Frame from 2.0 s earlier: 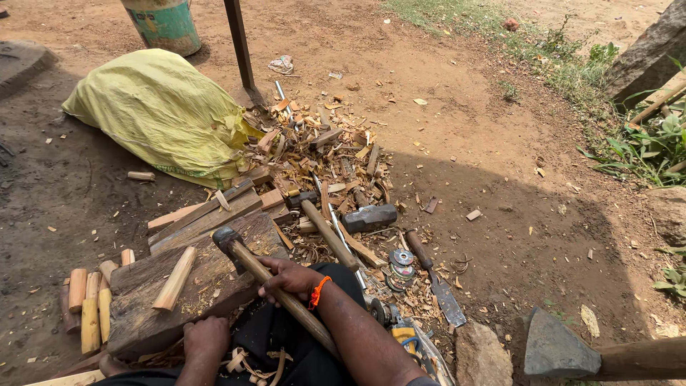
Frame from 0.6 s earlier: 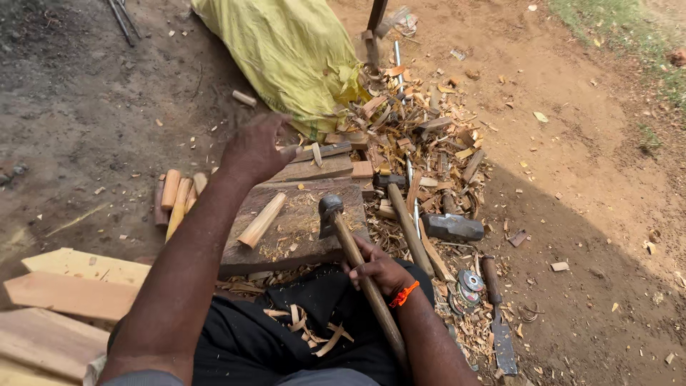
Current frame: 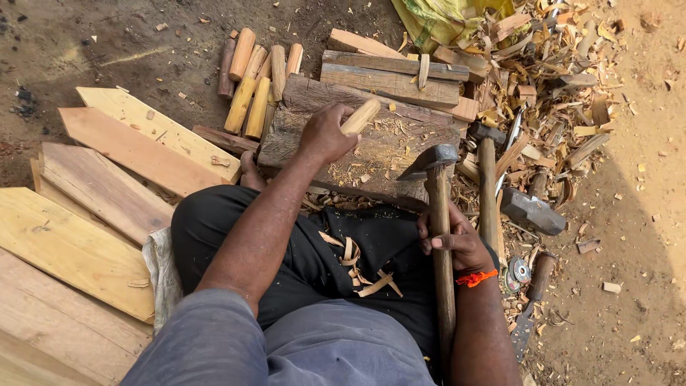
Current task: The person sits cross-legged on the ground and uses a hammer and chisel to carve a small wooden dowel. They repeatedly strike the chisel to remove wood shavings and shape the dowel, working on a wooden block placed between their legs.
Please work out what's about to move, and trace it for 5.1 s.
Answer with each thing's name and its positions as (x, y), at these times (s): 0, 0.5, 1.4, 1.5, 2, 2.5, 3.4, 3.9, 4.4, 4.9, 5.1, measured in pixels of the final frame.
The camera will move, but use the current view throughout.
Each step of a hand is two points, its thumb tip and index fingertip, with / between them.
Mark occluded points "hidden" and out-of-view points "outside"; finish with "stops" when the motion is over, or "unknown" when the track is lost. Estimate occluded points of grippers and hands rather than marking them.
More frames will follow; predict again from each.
adze with wooden handle: (438, 209) (432, 211) (403, 190) (381, 190) (423, 201) (417, 212) (435, 192) (404, 187) (386, 191) (394, 194) (402, 199)
faceted wooden dowel: (356, 121) (340, 140) (346, 153) (344, 146) (343, 146) (359, 140) (348, 147) (343, 146) (341, 139) (338, 143) (337, 145)
left hand: (359, 142)/(351, 115) (339, 90)/(358, 106) (358, 114)/(358, 128) (358, 111)/(360, 127) (357, 101)/(364, 121) (372, 122)/(379, 120) (352, 106)/(359, 129) (349, 106)/(353, 123) (338, 100)/(345, 115) (349, 104)/(350, 126) (346, 107)/(348, 124)
right hand: (435, 243)/(425, 194) (419, 238)/(444, 188) (387, 215)/(401, 149) (372, 214)/(379, 152) (404, 227)/(426, 169) (405, 231)/(425, 181) (419, 217)/(443, 154) (394, 213)/(406, 159) (380, 219)/(387, 164) (387, 218)/(395, 165) (384, 213)/(403, 153)

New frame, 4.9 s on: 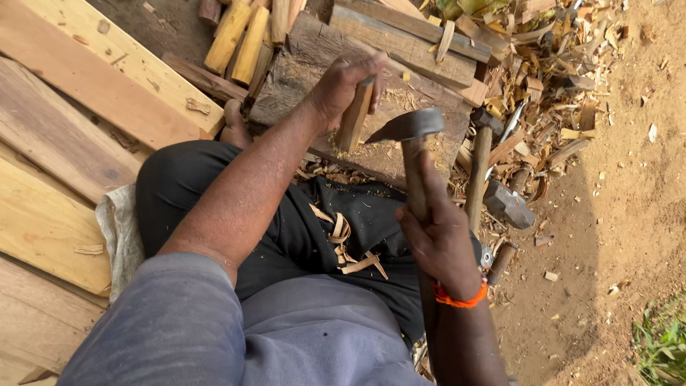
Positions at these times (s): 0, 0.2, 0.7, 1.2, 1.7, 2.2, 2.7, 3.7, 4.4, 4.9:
adze with wooden handle: (418, 191) (439, 208) (461, 203) (445, 200) (416, 192) (424, 198) (401, 193) (429, 205) (426, 207) (501, 212)
faceted wooden dowel: (356, 115) (353, 117) (353, 121) (354, 118) (353, 116) (353, 112) (349, 119) (403, 80) (368, 117) (364, 117)
left hand: (379, 69)/(371, 94) (373, 71)/(369, 91) (374, 82)/(369, 99) (373, 75)/(367, 94) (374, 75)/(370, 90) (363, 49)/(365, 86) (376, 63)/(365, 100) (386, 116)/(400, 76) (375, 80)/(378, 83) (375, 80)/(383, 97)
right hand: (403, 215)/(428, 160) (410, 216)/(454, 157) (428, 215)/(487, 148) (414, 214)/(461, 155) (393, 214)/(416, 152) (406, 212)/(434, 157) (386, 213)/(409, 149) (409, 224)/(443, 177) (406, 224)/(438, 176) (458, 230)/(542, 170)

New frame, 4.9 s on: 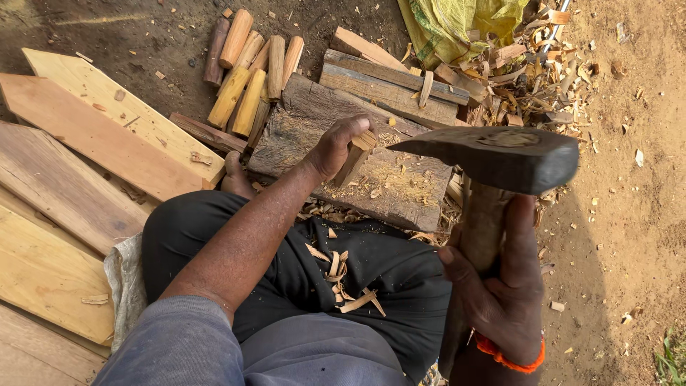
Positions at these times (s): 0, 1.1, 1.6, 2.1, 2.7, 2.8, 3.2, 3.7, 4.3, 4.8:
adze with wooden handle: (482, 241) (495, 228) (525, 228) (557, 222) (496, 217) (390, 210) (445, 216) (401, 213) (370, 223) (394, 221)
left hand: (362, 125)/(372, 138) (366, 132)/(372, 141) (366, 132)/(372, 141) (362, 130)/(366, 137) (362, 126)/(366, 135) (359, 121)/(367, 130) (359, 121)/(363, 132) (356, 119)/(364, 129) (354, 116)/(356, 127) (360, 111)/(369, 131)
right hand: (445, 260)/(514, 201) (452, 238)/(544, 177) (465, 232)/(573, 163) (481, 239)/(597, 180) (445, 231)/(519, 163) (375, 228)/(390, 164) (419, 233)/(461, 170) (384, 232)/(406, 172) (364, 239)/(369, 180) (379, 239)/(397, 181)

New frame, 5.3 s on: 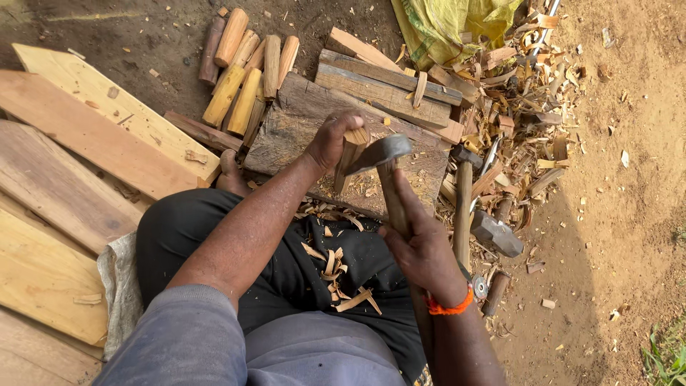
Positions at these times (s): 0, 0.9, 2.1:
adze with wooden handle: (396, 209) (424, 206) (435, 205)
right hand: (383, 226)/(403, 163) (401, 222)/(435, 153) (413, 221)/(452, 154)

